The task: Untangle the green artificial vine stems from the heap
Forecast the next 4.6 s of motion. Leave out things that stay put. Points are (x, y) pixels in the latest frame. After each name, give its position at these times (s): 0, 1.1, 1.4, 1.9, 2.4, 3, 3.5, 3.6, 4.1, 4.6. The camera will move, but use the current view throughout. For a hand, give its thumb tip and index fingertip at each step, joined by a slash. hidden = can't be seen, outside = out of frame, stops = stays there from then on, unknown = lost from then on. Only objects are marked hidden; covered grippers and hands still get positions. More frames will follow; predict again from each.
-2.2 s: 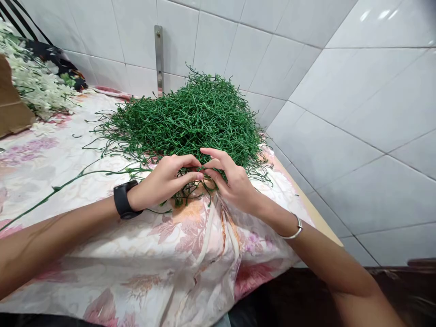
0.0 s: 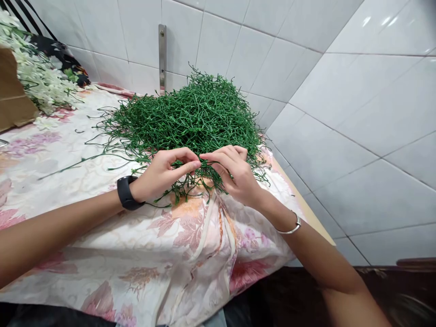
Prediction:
single green vine stem: hidden (217, 160) (220, 159) (285, 106) hidden hidden hidden hidden hidden hidden
left hand: (201, 164)/(200, 167) (203, 169)/(201, 178) (202, 169)/(201, 178) (196, 161)/(197, 166) (196, 157)/(196, 160) (197, 159)/(193, 158) (200, 168)/(195, 155) (200, 169)/(196, 157) (196, 167)/(193, 158) (200, 165)/(199, 163)
right hand: (215, 165)/(202, 158) (224, 154)/(231, 145) (221, 151)/(236, 147) (303, 109)/(320, 102) (229, 139)/(229, 130) (191, 180)/(197, 169) (206, 167)/(207, 168) (206, 167)/(208, 169) (204, 168)/(200, 161) (209, 164)/(204, 156)

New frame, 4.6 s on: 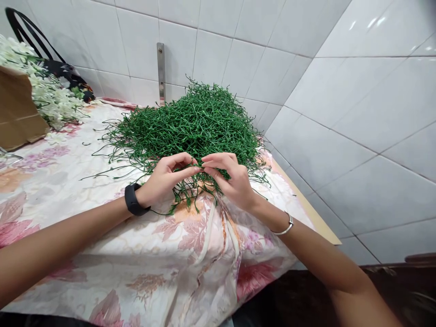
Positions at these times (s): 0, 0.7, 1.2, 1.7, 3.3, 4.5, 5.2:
bunch of green artificial vine stems: (187, 183) (188, 184) (189, 186) (188, 187) (188, 193) (187, 182) (186, 189)
left hand: (200, 169)/(199, 168) (195, 173)/(199, 170) (203, 174)/(203, 169) (202, 172)/(199, 171) (203, 173)/(203, 173) (199, 169)/(194, 164) (201, 175)/(198, 180)

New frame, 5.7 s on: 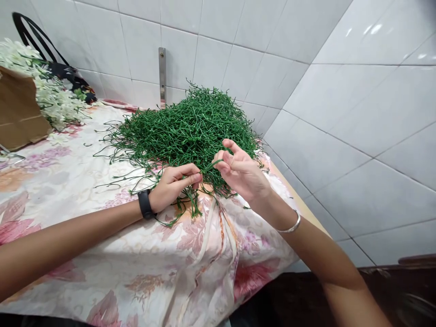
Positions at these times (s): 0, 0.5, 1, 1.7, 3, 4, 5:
bunch of green artificial vine stems: (188, 193) (184, 195) (187, 196) (187, 183) (187, 184) (184, 191) (182, 192)
single green vine stem: hidden hidden hidden hidden hidden (204, 167) (221, 149)
left hand: (203, 175)/(200, 184) (200, 176)/(197, 184) (201, 176)/(203, 175) (194, 168)/(190, 163) (195, 171)/(191, 169) (197, 173)/(199, 176) (196, 169)/(200, 176)

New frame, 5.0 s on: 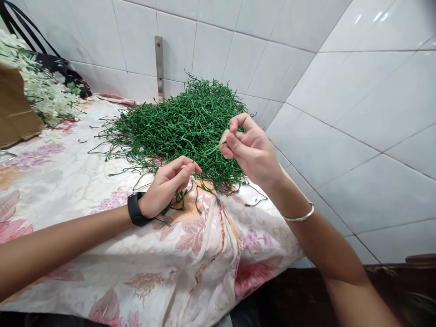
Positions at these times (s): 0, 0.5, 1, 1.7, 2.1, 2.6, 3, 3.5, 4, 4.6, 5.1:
bunch of green artificial vine stems: (181, 191) (178, 191) (178, 192) (177, 170) (179, 173) (178, 173) (181, 172) (184, 169) (187, 170) (188, 175) (187, 181)
single green vine stem: (221, 144) (228, 128) hidden hidden hidden hidden hidden hidden hidden hidden hidden
left hand: (195, 166)/(199, 174) (193, 164)/(187, 181) (191, 161)/(189, 178) (185, 163)/(182, 151) (191, 164)/(187, 147) (189, 163)/(185, 147) (191, 166)/(187, 149) (193, 167)/(189, 154) (194, 167)/(187, 160) (195, 168)/(192, 163) (197, 171)/(196, 178)
right hand: (228, 131)/(238, 129) (235, 115)/(247, 113) unknown

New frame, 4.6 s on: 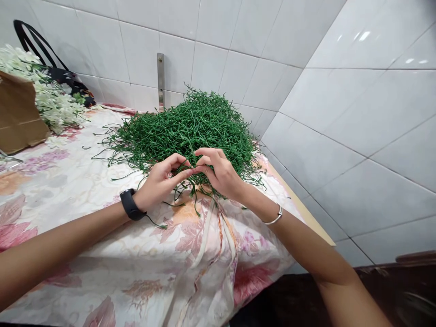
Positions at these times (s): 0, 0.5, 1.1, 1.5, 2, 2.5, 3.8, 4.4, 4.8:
bunch of green artificial vine stems: (187, 179) (187, 184) (183, 183) (183, 183) (182, 182) (182, 177) (181, 182) (176, 173) (169, 159)
single green vine stem: hidden hidden hidden hidden hidden (196, 162) (315, 69) hidden hidden
left hand: (194, 172)/(192, 168) (196, 174)/(195, 182) (192, 173)/(191, 183) (193, 172)/(192, 181) (191, 170)/(190, 182) (188, 166)/(189, 175) (187, 162)/(190, 176) (189, 169)/(194, 153) (183, 153)/(189, 142)
right hand: (201, 165)/(195, 157) (202, 160)/(211, 153) (201, 168)/(214, 157) (202, 163)/(215, 154) (200, 153)/(215, 148) (203, 163)/(192, 160) (245, 125)/(239, 103) (198, 152)/(198, 156) (206, 163)/(205, 156)

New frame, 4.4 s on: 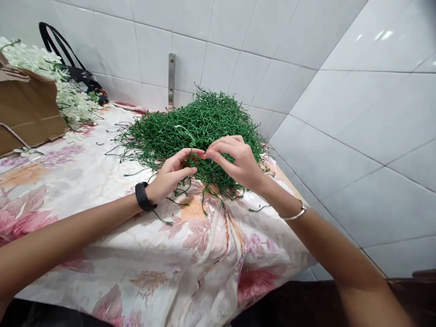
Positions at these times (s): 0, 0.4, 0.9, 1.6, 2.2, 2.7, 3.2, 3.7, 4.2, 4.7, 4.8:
bunch of green artificial vine stems: (186, 173) (180, 159) (116, 67) (139, 49) (116, 56) (118, 72) (178, 140) (194, 167) (197, 168) (190, 163) (187, 162)
left hand: (198, 169)/(204, 153) (195, 153)/(201, 143) (140, 71)/(130, 45) (152, 60)/(155, 16) (136, 68)/(125, 32) (132, 83)/(128, 53) (189, 130)/(208, 127) (200, 168)/(213, 160) (204, 169)/(210, 161) (200, 161)/(206, 159) (198, 157)/(204, 156)
right hand: (209, 153)/(207, 157) (216, 164)/(215, 157) (147, 210)/(127, 200) (166, 167)/(151, 160) (202, 191)/(185, 178) (193, 173)/(180, 164) (206, 161)/(197, 161) (227, 163)/(217, 161) (216, 172)/(208, 178) (236, 157)/(223, 161) (242, 153)/(230, 153)

